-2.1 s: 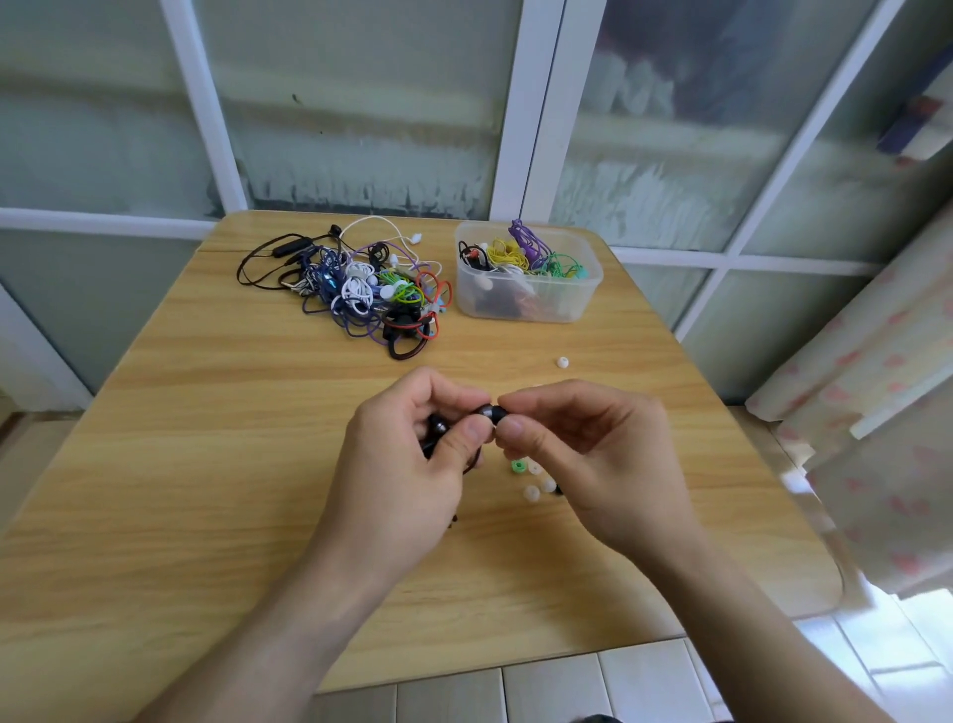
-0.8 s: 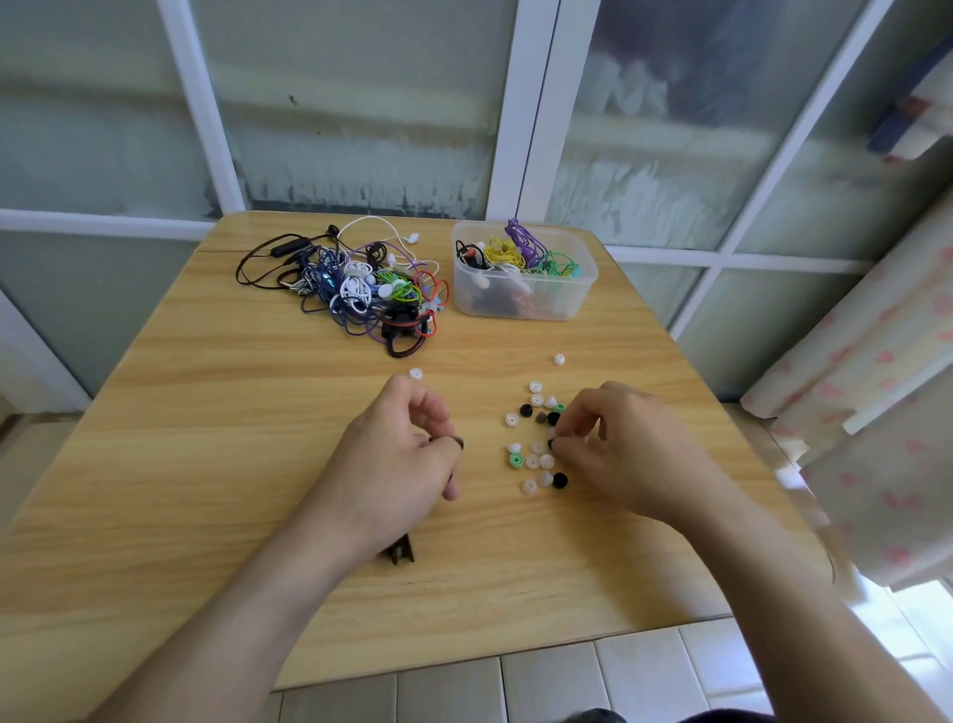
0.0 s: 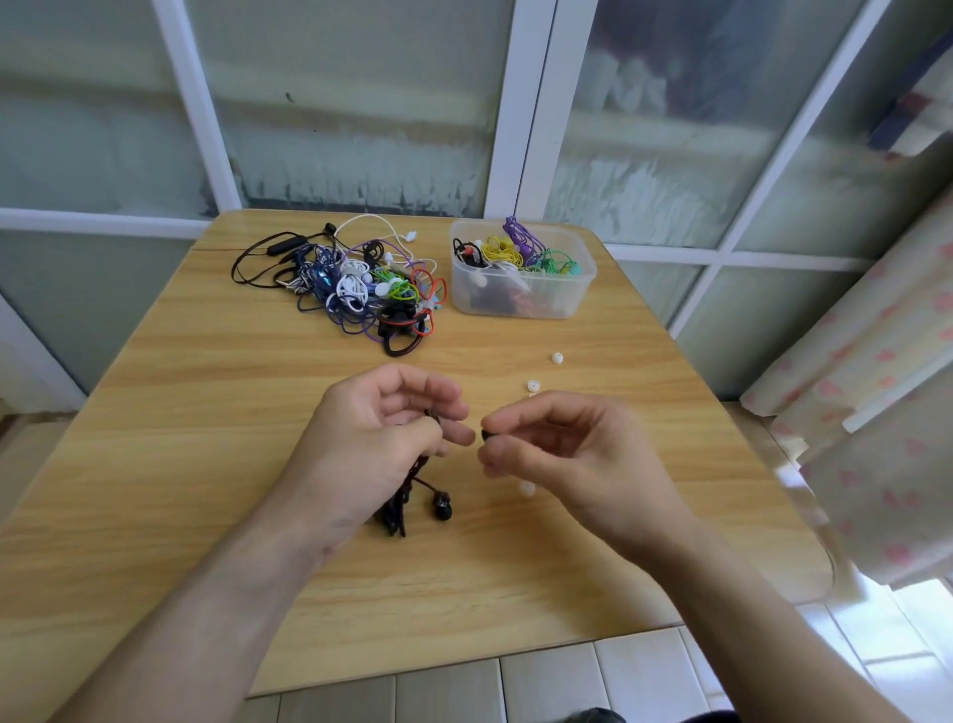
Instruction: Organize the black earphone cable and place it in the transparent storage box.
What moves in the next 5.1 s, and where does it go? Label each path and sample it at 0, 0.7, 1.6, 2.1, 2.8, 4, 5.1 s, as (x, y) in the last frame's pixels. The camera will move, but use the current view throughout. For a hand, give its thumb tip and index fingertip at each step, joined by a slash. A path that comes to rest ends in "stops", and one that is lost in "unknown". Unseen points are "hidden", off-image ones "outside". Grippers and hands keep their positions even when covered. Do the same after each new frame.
black wired earphones: (402, 495) (430, 470) (431, 480) (433, 491) (422, 517) (442, 501) (437, 563)
black ear tip: (487, 435) (486, 438) (484, 425) (480, 426) (476, 455) (484, 423) (486, 444)
left hand: (435, 444)/(454, 402) (457, 440)/(479, 411) (474, 433)/(477, 408) (479, 451)/(469, 414) (478, 482)/(474, 457) (484, 440)/(485, 413) (470, 439)/(474, 442)
right hand: (490, 451)/(493, 434) (480, 453)/(499, 435) (482, 442)/(495, 425) (496, 441)/(486, 418) (492, 465)/(472, 448) (487, 439)/(478, 409) (488, 457)/(491, 449)

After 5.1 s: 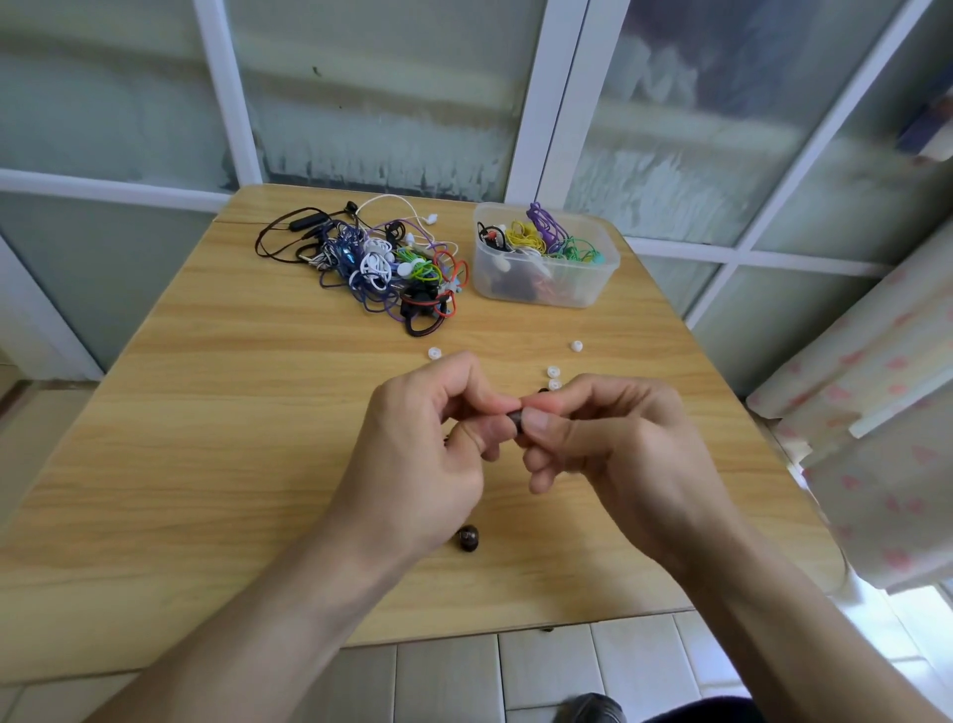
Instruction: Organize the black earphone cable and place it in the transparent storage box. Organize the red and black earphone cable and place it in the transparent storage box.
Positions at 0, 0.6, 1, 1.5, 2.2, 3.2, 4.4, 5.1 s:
black wired earphones: (468, 534) (467, 453) (443, 454) (467, 437) (556, 194) (566, 240) stops
red and black earphones: (429, 300) (429, 300) (429, 300) (429, 300) (429, 300) (412, 289) (448, 338) (450, 470)
black ear tip: (518, 420) (502, 384) (466, 364) hidden hidden hidden hidden hidden
left hand: (500, 416)/(506, 418) (485, 384)/(491, 378) (456, 379)/(474, 348) (479, 394)/(486, 373) (435, 346)/(441, 312) (383, 318)/(386, 316) (434, 310)/(445, 306) (478, 398)/(455, 405)
right hand: (521, 433)/(523, 426) (519, 422)/(519, 359) (438, 543)/(448, 507) (487, 409)/(497, 374) (576, 184)/(582, 172) (407, 300)/(417, 291) (476, 257)/(460, 303) (469, 441)/(471, 399)

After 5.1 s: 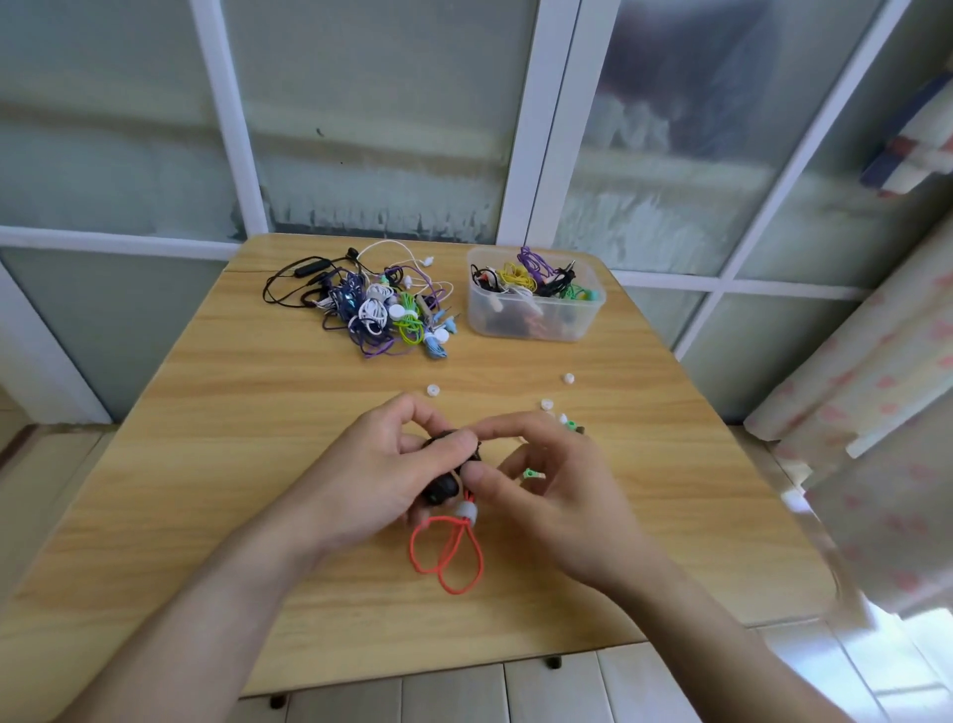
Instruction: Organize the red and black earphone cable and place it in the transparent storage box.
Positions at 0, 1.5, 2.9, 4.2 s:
red and black earphones: (450, 504) (477, 480) (459, 500) (472, 506)
left hand: (474, 434)/(453, 441) (460, 464)/(489, 419) (464, 426)/(479, 411) (472, 437)/(477, 415)
right hand: (466, 475)/(468, 435) (548, 411)/(556, 397) (498, 457)/(479, 448) (493, 462)/(495, 454)

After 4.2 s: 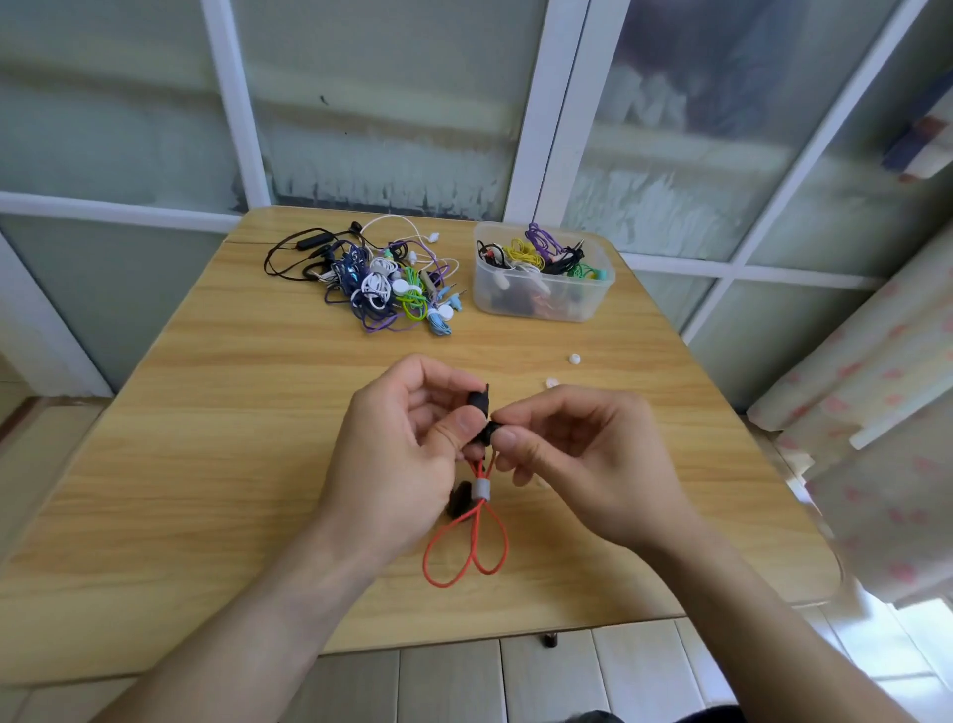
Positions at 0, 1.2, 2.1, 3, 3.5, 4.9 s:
red and black earphones: (475, 480) (481, 498) (454, 479) (462, 408) (485, 400) (452, 395)
black ear tip: (491, 432) (503, 444) (451, 430) hidden hidden hidden
left hand: (476, 412)/(482, 388) (481, 415)/(486, 404) (451, 392)/(443, 392) (501, 460)/(479, 413) (514, 415)/(481, 383) (473, 395)/(477, 392)
right hand: (498, 437)/(500, 429) (509, 444)/(503, 425) (463, 514)/(472, 418) (516, 429)/(523, 364) (500, 417)/(502, 408) (588, 374)/(585, 380)

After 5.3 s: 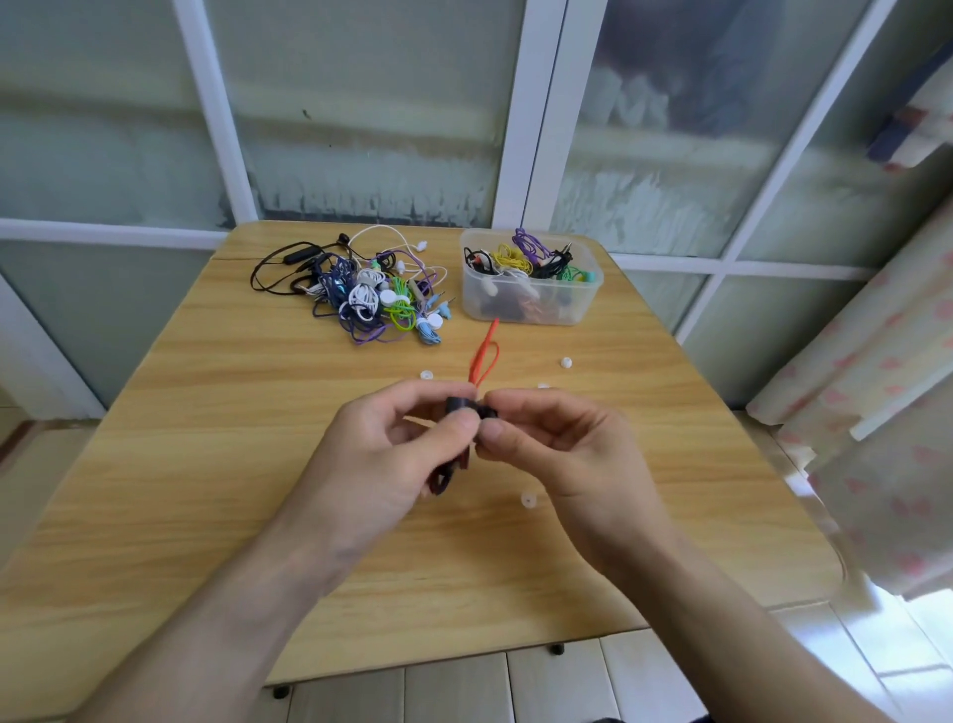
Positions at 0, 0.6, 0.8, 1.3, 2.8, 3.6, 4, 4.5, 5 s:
red and black earphones: (469, 405) (474, 399) (474, 403) (493, 419) (482, 395) (479, 396) (492, 402) (490, 397) (497, 419)
black ear tip: (488, 413) (497, 406) (499, 414) (509, 432) (501, 403) (502, 407) (500, 407) (503, 405) (510, 429)
left hand: (475, 420)/(490, 401) (490, 451)/(488, 381) (493, 458)/(490, 389) (504, 470)/(518, 403) (493, 443)/(492, 368) (497, 444)/(495, 374) (489, 444)/(501, 375) (490, 446)/(505, 379) (495, 469)/(531, 407)
right hand: (486, 437)/(487, 408) (504, 429)/(499, 400) (514, 423)/(502, 403) (521, 443)/(509, 420) (503, 419)/(509, 390) (503, 424)/(504, 395) (501, 423)/(488, 416) (524, 423)/(490, 409) (520, 440)/(511, 436)

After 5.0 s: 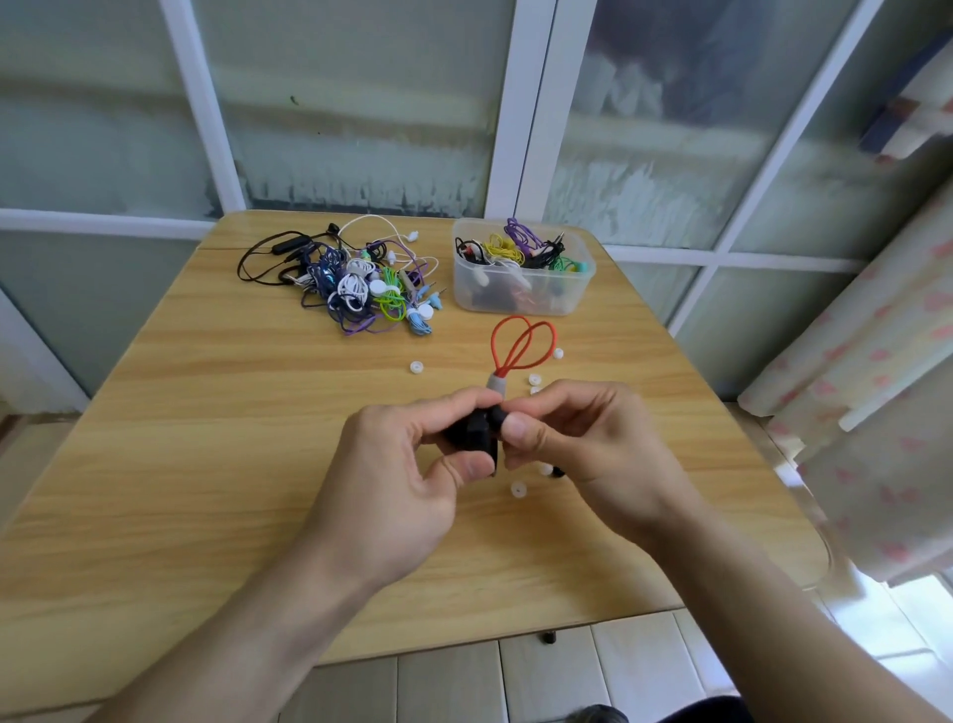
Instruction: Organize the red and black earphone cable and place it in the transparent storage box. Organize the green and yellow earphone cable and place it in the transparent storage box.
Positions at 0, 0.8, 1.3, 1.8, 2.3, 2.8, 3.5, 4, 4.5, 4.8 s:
red and black earphones: (485, 407) (467, 390) (438, 379) (507, 247) (470, 232) (495, 235) stops
green and yellow earphones: (387, 295) (387, 295) (387, 295) (387, 295) (387, 295) (387, 295) (442, 265) (389, 406) (428, 465) (429, 479)
black ear tip: (499, 417) (490, 398) hidden hidden hidden hidden hidden hidden hidden hidden
left hand: (485, 458)/(520, 395) (484, 438)/(480, 364) (467, 406)/(446, 361) (416, 351)/(409, 327) (401, 376)/(409, 376) (383, 358)/(390, 359) (382, 324)/(404, 345) (415, 356)/(439, 366) (454, 390)/(473, 439) (503, 437)/(500, 431)
right hand: (510, 429)/(501, 425) (486, 414)/(488, 389) (444, 453)/(451, 375) (518, 267)/(530, 242) (502, 246)/(486, 257) (385, 312)/(394, 276) (468, 279)/(449, 275) (486, 422)/(473, 395) (503, 427)/(493, 409) (490, 458)/(502, 424)

